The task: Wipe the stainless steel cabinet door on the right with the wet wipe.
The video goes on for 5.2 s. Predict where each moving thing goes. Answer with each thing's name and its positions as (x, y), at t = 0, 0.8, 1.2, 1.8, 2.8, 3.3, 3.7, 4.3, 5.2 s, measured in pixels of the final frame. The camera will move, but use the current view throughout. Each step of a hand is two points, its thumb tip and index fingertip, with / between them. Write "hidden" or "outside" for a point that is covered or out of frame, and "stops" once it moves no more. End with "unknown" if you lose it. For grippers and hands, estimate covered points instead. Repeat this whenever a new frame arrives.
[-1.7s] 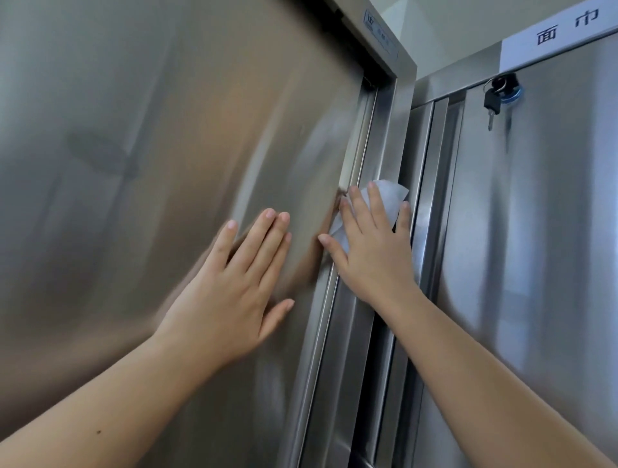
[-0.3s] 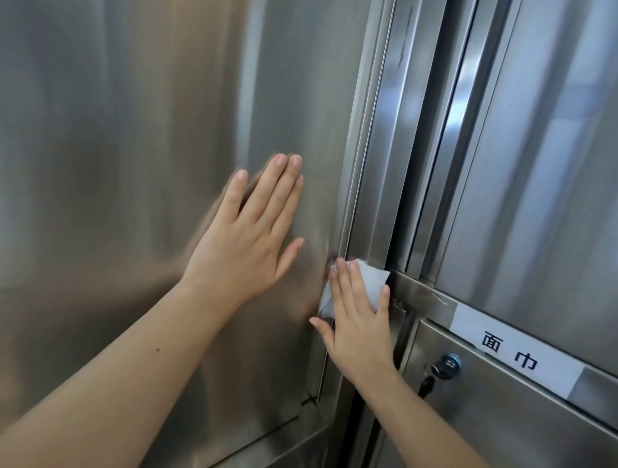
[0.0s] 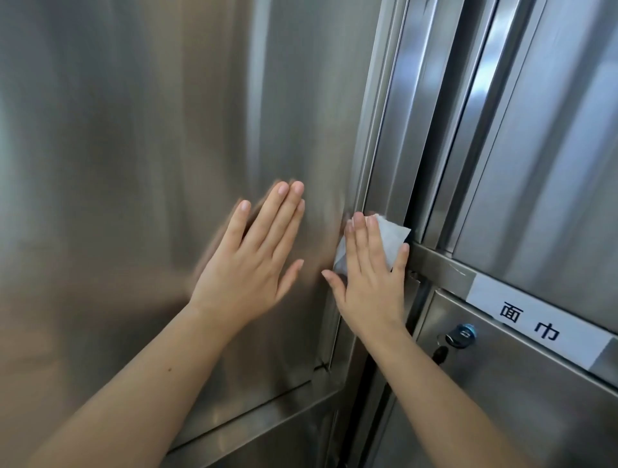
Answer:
white wet wipe: (373, 241) (342, 359) (353, 315) (343, 362) (319, 358) (323, 357) (322, 336) (314, 356) (325, 290)
left hand: (305, 251)/(302, 190) (292, 274)/(293, 219) (291, 274)/(292, 220) (291, 275)/(295, 221) (285, 276)/(292, 223) (284, 275)/(290, 223) (285, 274)/(290, 223) (285, 274)/(290, 222) (284, 253)/(290, 203)
right hand: (329, 263)/(359, 221) (319, 373)/(334, 351) (323, 339)/(342, 305) (327, 388)/(334, 357) (293, 384)/(308, 341) (298, 379)/(330, 334) (279, 368)/(318, 322) (279, 396)/(311, 341) (292, 323)/(314, 276)

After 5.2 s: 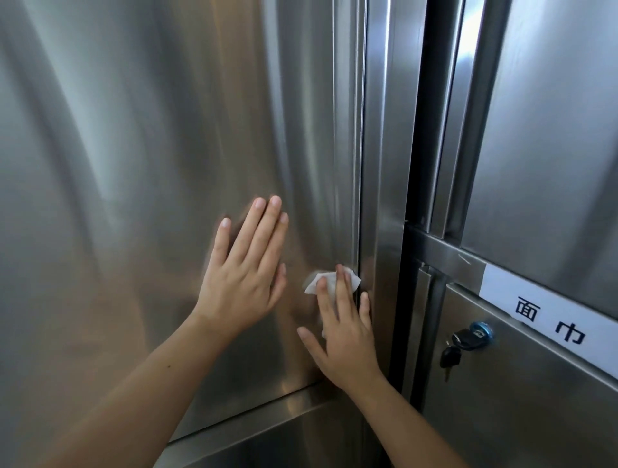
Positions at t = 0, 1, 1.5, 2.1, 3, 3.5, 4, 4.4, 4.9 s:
white wet wipe: (332, 287) (328, 121) outside outside outside outside outside outside outside
left hand: (277, 254)/(276, 206) (262, 90)/(256, 25) outside outside (246, 4)/outside outside (246, 2)/outside (245, 2)/outside (254, 21)/outside
right hand: (300, 319)/(322, 273) (288, 162)/(313, 94) outside outside outside outside outside outside outside

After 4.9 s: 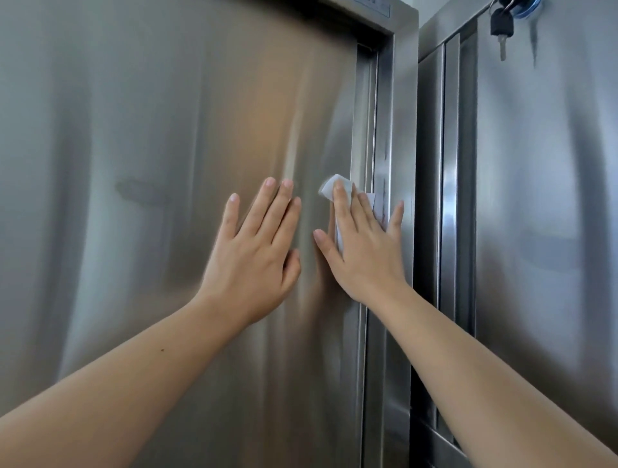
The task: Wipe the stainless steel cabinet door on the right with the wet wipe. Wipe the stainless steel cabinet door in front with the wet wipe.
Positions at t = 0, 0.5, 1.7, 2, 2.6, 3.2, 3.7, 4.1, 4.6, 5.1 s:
white wet wipe: (344, 199) (344, 269) outside outside outside outside outside outside outside hidden
left hand: (293, 243)/(287, 198) (303, 322)/(300, 272) outside outside outside outside outside outside unknown
right hand: (318, 230)/(341, 178) (314, 304)/(338, 255) outside outside outside outside outside outside outside unknown

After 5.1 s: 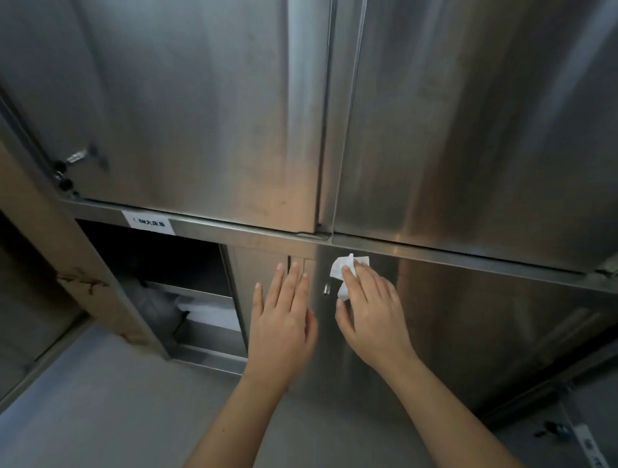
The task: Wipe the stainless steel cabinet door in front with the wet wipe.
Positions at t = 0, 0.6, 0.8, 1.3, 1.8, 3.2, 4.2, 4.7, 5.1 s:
white wet wipe: (348, 270) (326, 236) (336, 211) (334, 193) (337, 205) (348, 104) outside outside hidden
left hand: (305, 307)/(302, 280) (288, 260)/(288, 240) (298, 239)/(299, 218) (306, 202)/(311, 165) (303, 208)/(308, 174) (315, 96)/(318, 43) outside outside outside
right hand: (343, 304)/(349, 273) (319, 269)/(327, 236) (326, 248)/(334, 213) (309, 214)/(326, 189) (307, 231)/(333, 202) (311, 150)/(341, 103) outside outside unknown

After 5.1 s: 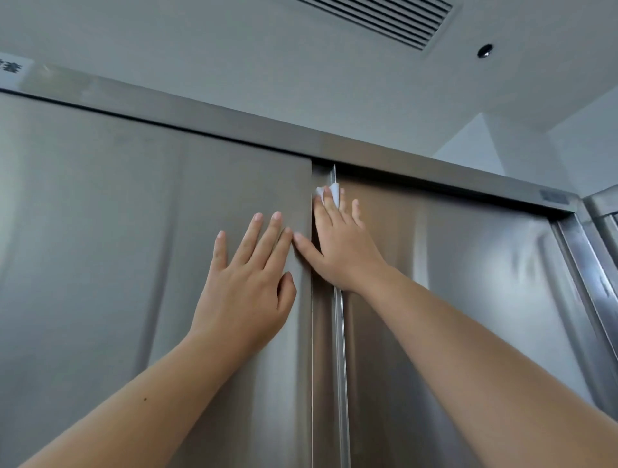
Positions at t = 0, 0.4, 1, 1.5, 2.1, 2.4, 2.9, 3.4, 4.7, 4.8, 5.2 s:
white wet wipe: (329, 195) (328, 177) (331, 186) (329, 187) (333, 184) (333, 191) (333, 185) (335, 201) (340, 275) (341, 291) (340, 299)
left hand: (287, 270)/(283, 231) (286, 270)/(284, 222) (286, 273)/(281, 235) (284, 274)/(278, 237) (286, 274)/(278, 237) (285, 275)/(278, 237) (286, 276)/(278, 238) (287, 275)/(279, 234) (282, 313)/(277, 263) (274, 324)/(273, 274) (269, 360)/(270, 303)
right hand: (294, 231)/(316, 188) (298, 212)/(318, 169) (304, 217)/(323, 176) (305, 212)/(325, 177) (303, 210)/(326, 175) (305, 218)/(327, 182) (306, 210)/(326, 178) (305, 228)/(328, 193) (304, 320)/(333, 262) (307, 341)/(332, 277) (305, 344)/(335, 284)

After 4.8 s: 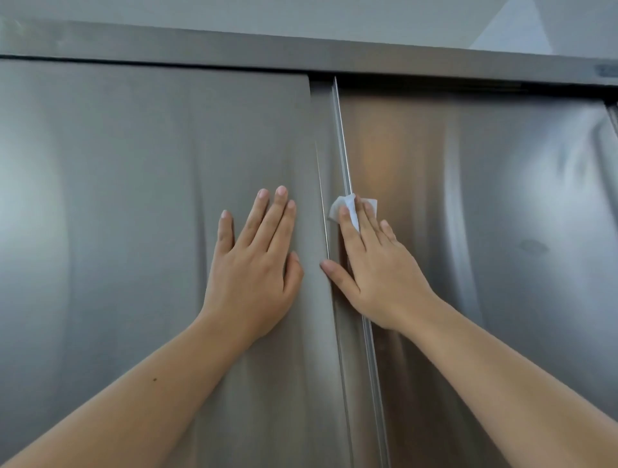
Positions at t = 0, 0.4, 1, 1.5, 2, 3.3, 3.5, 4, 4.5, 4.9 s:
white wet wipe: (352, 210) (352, 219) (366, 312) (371, 356) (378, 412) outside outside outside outside outside
left hand: (290, 248)/(284, 204) (289, 280)/(284, 231) (314, 341)/(307, 285) (315, 419)/(310, 354) outside/(336, 441) outside outside outside outside outside
right hand: (323, 260)/(344, 199) (322, 264)/(347, 206) (333, 372)/(356, 301) (338, 415)/(363, 345) outside/(373, 403) outside outside outside outside outside

